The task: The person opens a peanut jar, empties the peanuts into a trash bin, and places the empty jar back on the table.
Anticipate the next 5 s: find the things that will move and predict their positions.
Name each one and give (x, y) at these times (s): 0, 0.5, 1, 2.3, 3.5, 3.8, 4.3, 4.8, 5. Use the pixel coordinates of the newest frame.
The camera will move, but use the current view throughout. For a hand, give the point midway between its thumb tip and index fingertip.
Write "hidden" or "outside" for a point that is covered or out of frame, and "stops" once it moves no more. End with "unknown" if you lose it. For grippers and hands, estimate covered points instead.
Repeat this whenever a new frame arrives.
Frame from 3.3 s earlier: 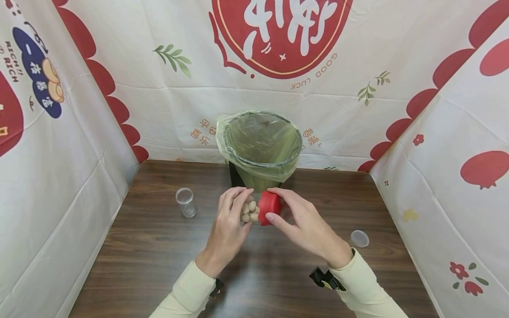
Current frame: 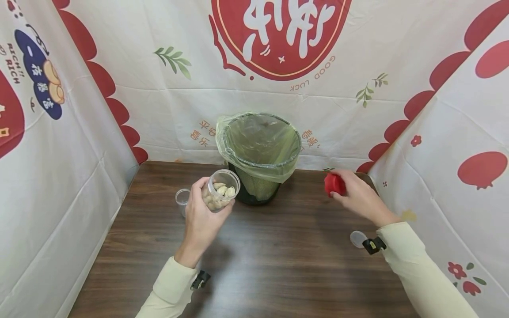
clear plastic jar: (220, 190) (219, 190) (219, 190) (193, 172) (201, 147) (211, 138) (218, 134) (227, 125) (231, 121)
red jar lid: (335, 185) (340, 199) (343, 212) (341, 218) (341, 218) (341, 218) (341, 218) hidden hidden
peanuts: (219, 195) (218, 195) (217, 195) (191, 178) (200, 152) (207, 144) (213, 141) (222, 130) (226, 126)
left hand: (230, 191) (230, 191) (229, 191) (203, 172) (210, 146) (217, 138) (225, 134) (230, 124) (234, 119)
right hand: (340, 183) (348, 198) (352, 209) (359, 184) (308, 131) (302, 133) stops

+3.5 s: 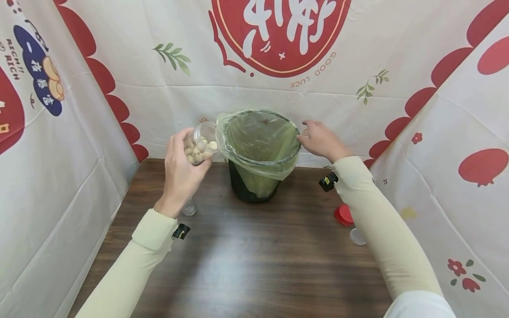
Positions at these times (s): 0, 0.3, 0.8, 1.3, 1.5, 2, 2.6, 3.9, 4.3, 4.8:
clear plastic jar: (201, 144) (211, 135) (218, 131) (227, 122) (231, 118) (236, 107) (244, 100) (245, 116) (243, 119) (242, 120)
peanuts: (200, 149) (207, 142) (213, 138) (221, 127) (225, 123) (230, 112) (239, 105) hidden (253, 137) hidden
left hand: (210, 143) (217, 135) (225, 131) (230, 121) (234, 116) (238, 105) (244, 98) (247, 109) (245, 112) (243, 112)

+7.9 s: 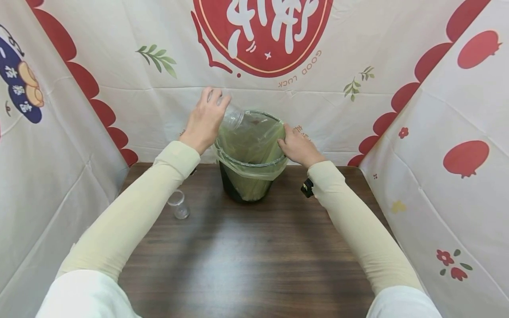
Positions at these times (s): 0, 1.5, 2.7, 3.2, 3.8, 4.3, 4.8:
clear plastic jar: (229, 113) (224, 98) (207, 135) (200, 161) (205, 194) (203, 207) (203, 209)
left hand: (229, 107) (223, 93) (215, 136) (211, 162) (214, 195) (210, 208) (209, 211)

